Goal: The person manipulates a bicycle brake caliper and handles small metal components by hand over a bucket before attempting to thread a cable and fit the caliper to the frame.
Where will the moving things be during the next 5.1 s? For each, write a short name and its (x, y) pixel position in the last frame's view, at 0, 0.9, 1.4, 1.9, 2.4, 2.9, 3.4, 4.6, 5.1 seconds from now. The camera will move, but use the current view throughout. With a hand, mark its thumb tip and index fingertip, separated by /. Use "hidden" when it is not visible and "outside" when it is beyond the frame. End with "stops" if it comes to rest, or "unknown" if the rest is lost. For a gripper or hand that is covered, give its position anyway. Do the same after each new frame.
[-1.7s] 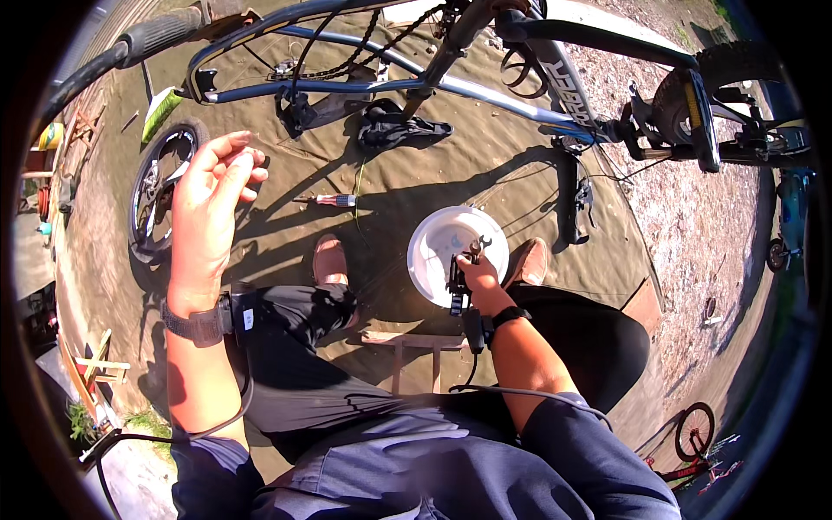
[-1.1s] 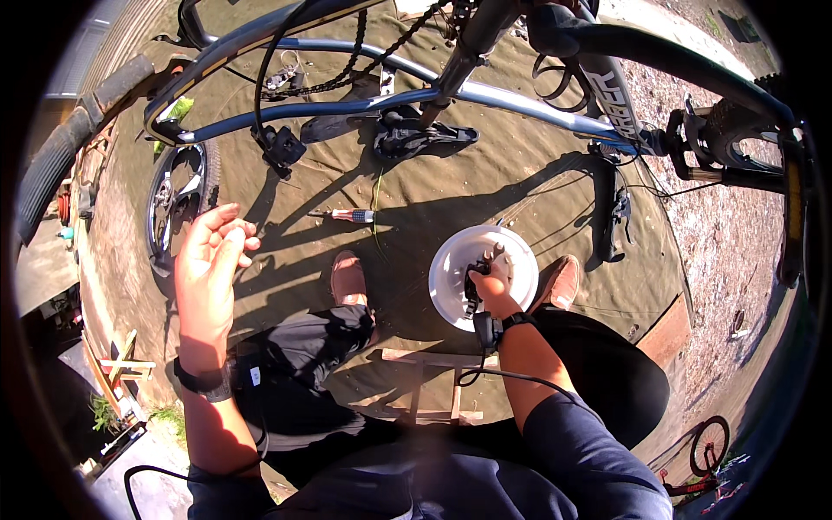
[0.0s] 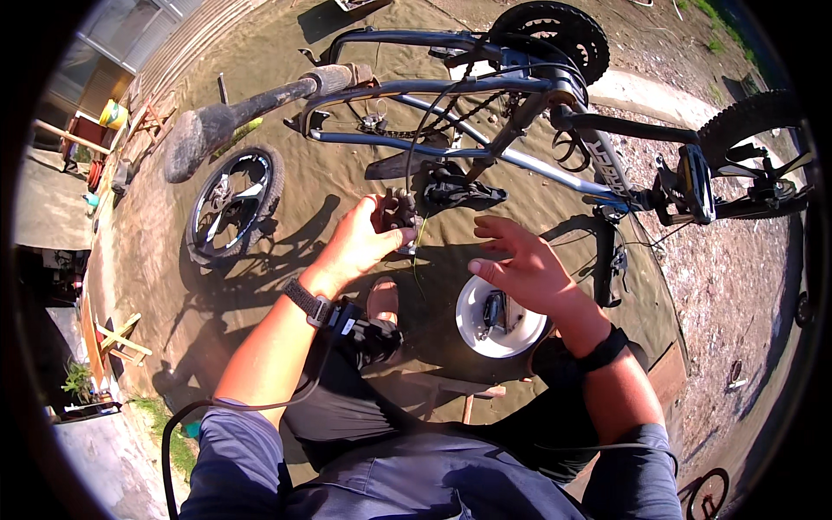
black and silver disc brake caliper with cable: (399, 213) (432, 249) (432, 248) (430, 247) (423, 248) (420, 249) (417, 250) (423, 247) (416, 245)
left hand: (411, 232)/(402, 207) (412, 275)/(408, 240) (424, 280)/(414, 229) (418, 277)/(413, 232) (416, 272)/(409, 230) (411, 272)/(405, 227) (409, 268)/(404, 224) (424, 280)/(410, 223) (448, 312)/(406, 205)
right hand: (470, 269)/(480, 219) (457, 259)/(435, 234) (455, 257)/(441, 229) (455, 259)/(445, 234) (445, 265)/(439, 243) (442, 279)/(431, 245) (450, 281)/(440, 230) (454, 287)/(424, 202) (450, 277)/(430, 201)

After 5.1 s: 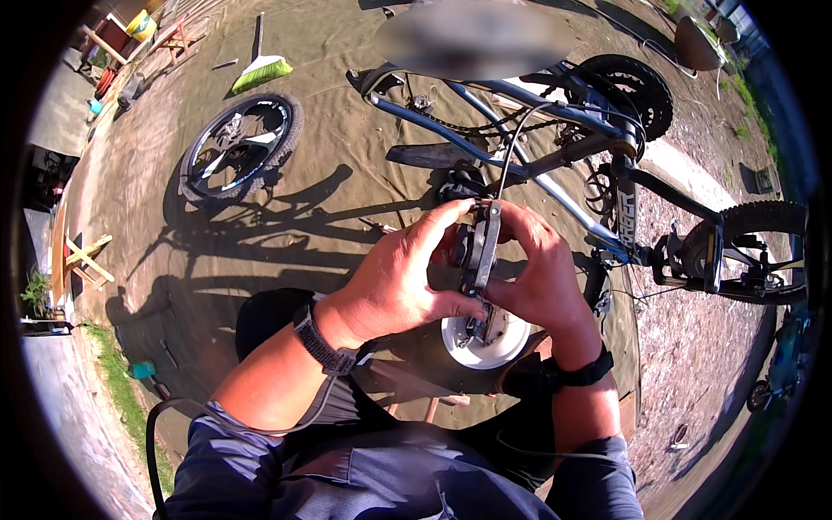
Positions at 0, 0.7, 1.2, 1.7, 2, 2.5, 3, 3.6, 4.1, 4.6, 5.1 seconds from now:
black and silver disc brake caliper with cable: (478, 246) (479, 246) (480, 248) (474, 247) (480, 248) (486, 248) (490, 248) (497, 253) (497, 253) (503, 256) (490, 249)
left hand: (480, 317)/(471, 202) (482, 319)/(477, 197) (481, 323)/(483, 195) (476, 320)/(478, 193) (482, 319)/(486, 198) (483, 318)/(490, 198) (495, 329)/(486, 202) (493, 325)/(450, 258) (491, 322)/(452, 255) (496, 322)/(457, 261) (491, 320)/(449, 260)
right hand: (480, 283)/(486, 204) (480, 288)/(484, 206) (486, 278)/(486, 206) (477, 288)/(482, 203) (481, 280)/(487, 204) (484, 281)/(490, 205) (477, 282)/(492, 206) (472, 289)/(499, 204) (458, 307)/(495, 201) (466, 286)/(502, 202) (474, 289)/(487, 202)

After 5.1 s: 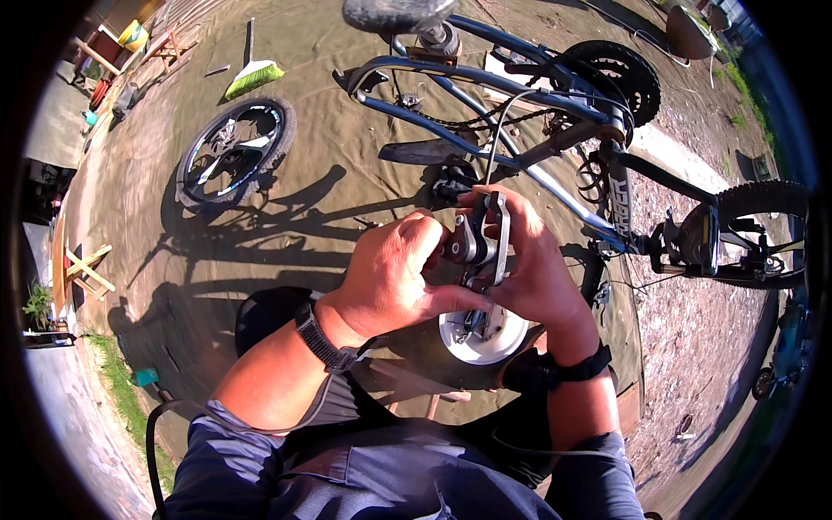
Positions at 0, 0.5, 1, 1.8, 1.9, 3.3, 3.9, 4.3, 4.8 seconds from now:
black and silver disc brake caliper with cable: (478, 239) (465, 233) (471, 230) (477, 207) (475, 207) (481, 214) (476, 214) (442, 221) (426, 220)
left hand: (483, 311)/(437, 251) (494, 307)/(443, 250) (493, 300)/(442, 250) (485, 253)/(458, 228) (482, 252)/(457, 229) (489, 271)/(455, 235) (478, 276)/(452, 238) (453, 254)/(456, 216) (376, 202)/(439, 226)
right hand: (465, 280)/(474, 192) (467, 289)/(476, 188) (470, 287)/(480, 184) (480, 270)/(480, 179) (479, 269)/(478, 179) (474, 280)/(481, 177) (470, 286)/(483, 180) (446, 272)/(464, 177) (441, 282)/(466, 177)

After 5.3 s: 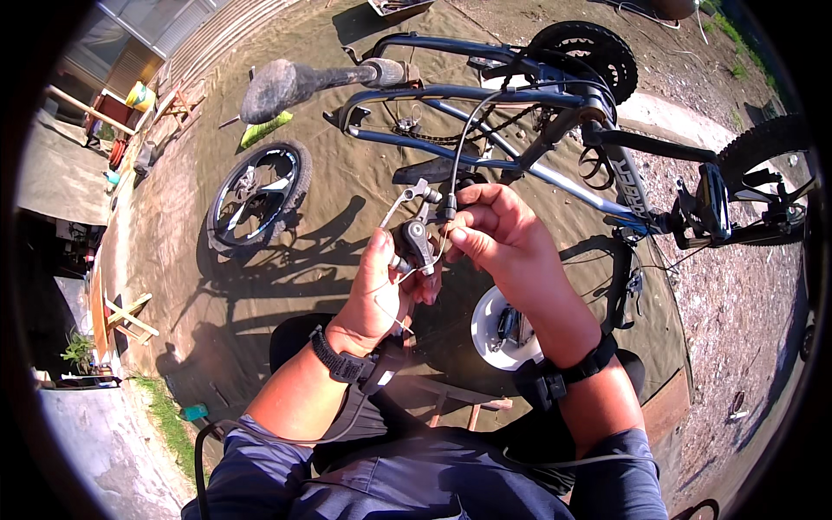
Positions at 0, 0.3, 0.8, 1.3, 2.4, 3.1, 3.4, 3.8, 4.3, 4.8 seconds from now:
black and silver disc brake caliper with cable: (416, 235) (419, 236) (417, 235) (414, 234) (408, 231) (408, 230) (404, 229) (399, 215) (395, 210) (395, 206)
left hand: (364, 222)/(437, 244) (370, 222)/(440, 243) (371, 222)/(439, 243) (367, 220)/(432, 248) (352, 218)/(425, 241) (348, 218)/(423, 244) (334, 214)/(430, 252) (313, 209)/(428, 234) (316, 204)/(439, 241) (311, 207)/(451, 263)
right hand: (456, 235)/(459, 198) (450, 234)/(453, 203) (453, 227)/(451, 204) (454, 220)/(450, 201) (447, 221)/(448, 198) (449, 225)/(442, 184) (453, 221)/(440, 191) (449, 212)/(440, 181) (442, 202)/(437, 174) (444, 196)/(440, 170)

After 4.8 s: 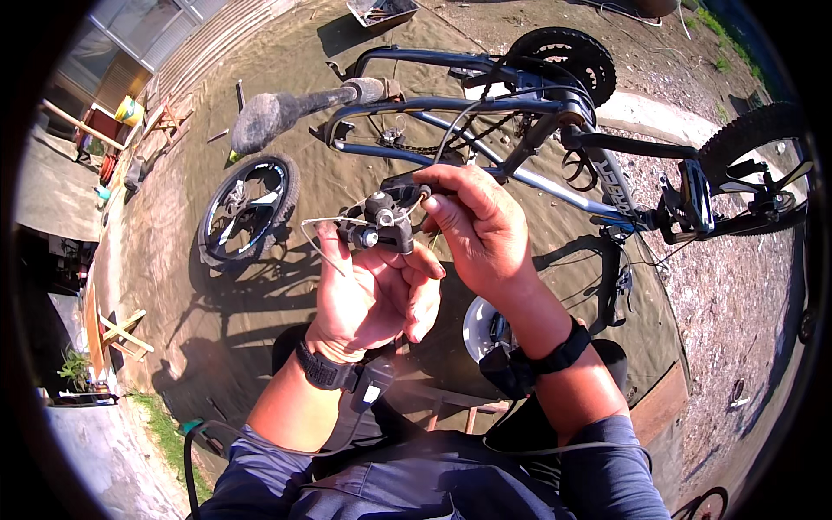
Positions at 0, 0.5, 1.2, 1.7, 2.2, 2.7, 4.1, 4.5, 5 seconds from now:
black and silver disc brake caliper with cable: (380, 217) (386, 166) (413, 124) (406, 117) (399, 113) (400, 113) (393, 118) (393, 122) (387, 199)
left hand: (299, 221)/(435, 270) (427, 236)/(338, 171) (438, 165)/(342, 99) (428, 157)/(338, 95) (421, 151)/(327, 96) (421, 152)/(328, 98) (415, 155)/(320, 104) (414, 158)/(315, 108) (411, 222)/(334, 161)
right hand: (426, 206)/(421, 181) (427, 167)/(423, 150) (456, 145)/(442, 118) (460, 153)/(447, 119) (459, 159)/(445, 128) (459, 161)/(448, 133) (442, 171)/(437, 124) (441, 172)/(435, 124) (443, 181)/(438, 137)

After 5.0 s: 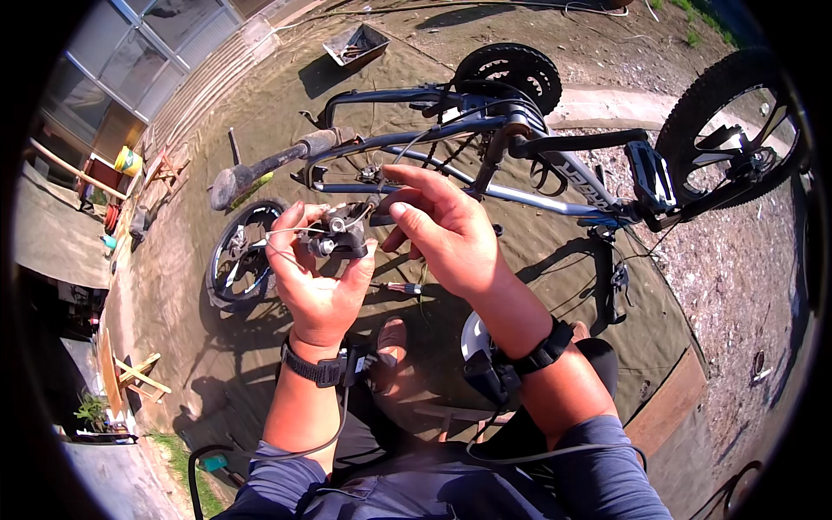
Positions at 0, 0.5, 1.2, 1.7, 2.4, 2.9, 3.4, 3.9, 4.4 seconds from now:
black and silver disc brake caliper with cable: (339, 231) (367, 264) (379, 253) (391, 243) (396, 218) stops
left hand: (371, 248)/(299, 205) (387, 291)/(356, 231) (367, 286)/(368, 225) (380, 292)/(378, 232) (378, 275)/(371, 219) (377, 258)/(370, 259) (428, 346)/(419, 342) stops
right hand: (391, 210)/(385, 172) (402, 233)/(396, 207) (402, 230)/(402, 215) (404, 229)/(406, 216) (406, 243)/(408, 226) (438, 269)/(440, 249) (468, 277)/(470, 255) stops

